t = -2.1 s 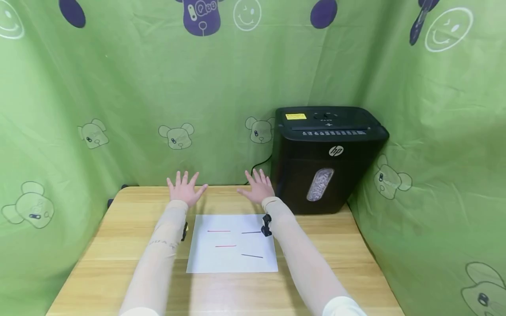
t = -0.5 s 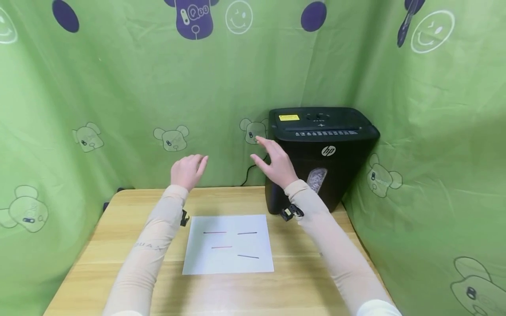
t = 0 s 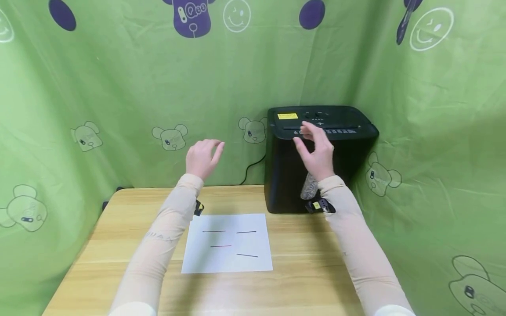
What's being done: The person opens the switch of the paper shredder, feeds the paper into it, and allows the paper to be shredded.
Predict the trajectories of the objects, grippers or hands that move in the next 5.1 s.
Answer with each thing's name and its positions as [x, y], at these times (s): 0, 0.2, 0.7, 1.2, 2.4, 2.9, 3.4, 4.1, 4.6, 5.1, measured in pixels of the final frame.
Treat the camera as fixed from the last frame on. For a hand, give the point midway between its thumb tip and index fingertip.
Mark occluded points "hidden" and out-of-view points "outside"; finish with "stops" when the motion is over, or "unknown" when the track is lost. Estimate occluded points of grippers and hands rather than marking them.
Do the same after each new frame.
black HP paper shredder: [316, 160] [316, 160] [316, 160] [316, 160] [311, 159] [305, 159] [290, 159] [268, 159] [257, 160] [246, 160]
left hand: [235, 143] [243, 139] [271, 132] [287, 132] [281, 132] [275, 132] [259, 133] [235, 133] [223, 134] [210, 134]
right hand: [310, 131] [331, 128] [369, 129] [376, 133] [372, 134] [364, 135] [347, 136] [320, 137] [308, 138] [296, 139]

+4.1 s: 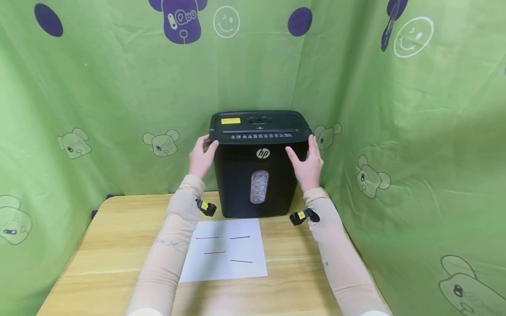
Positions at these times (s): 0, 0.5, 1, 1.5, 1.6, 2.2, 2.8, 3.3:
black HP paper shredder: [260, 163] [249, 164] [238, 165] [226, 165] [225, 165] stops
left hand: [227, 138] [215, 138] [202, 139] [190, 140] [187, 140] stops
right hand: [311, 141] [299, 142] [287, 143] [274, 144] [272, 145] [273, 144] [273, 123] [251, 104]

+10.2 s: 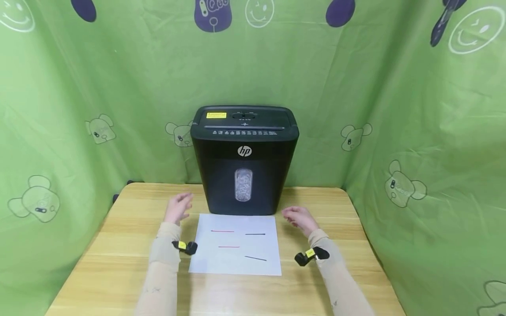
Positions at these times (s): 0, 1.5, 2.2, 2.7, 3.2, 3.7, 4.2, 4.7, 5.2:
white paper sheet with red and black lines: [236, 243] [238, 245] [238, 245] [237, 239] [236, 224] [239, 218] [243, 219] [243, 209] [245, 203]
left hand: [205, 193] [209, 227] [211, 230] [213, 218] [214, 203] [224, 194] [235, 192] [214, 188] [227, 204]
right hand: [294, 211] [288, 227] [289, 229] [289, 230] [294, 217] [285, 196] [276, 202] [283, 200] [284, 201]

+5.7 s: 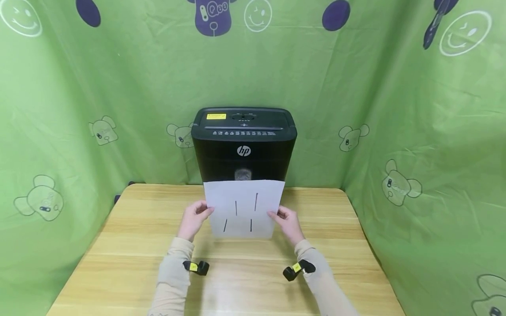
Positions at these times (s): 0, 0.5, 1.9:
white paper sheet with red and black lines: [244, 208] [244, 213] [247, 170]
left hand: [227, 207] [227, 213] [222, 172]
right hand: [280, 211] [282, 217] [292, 177]

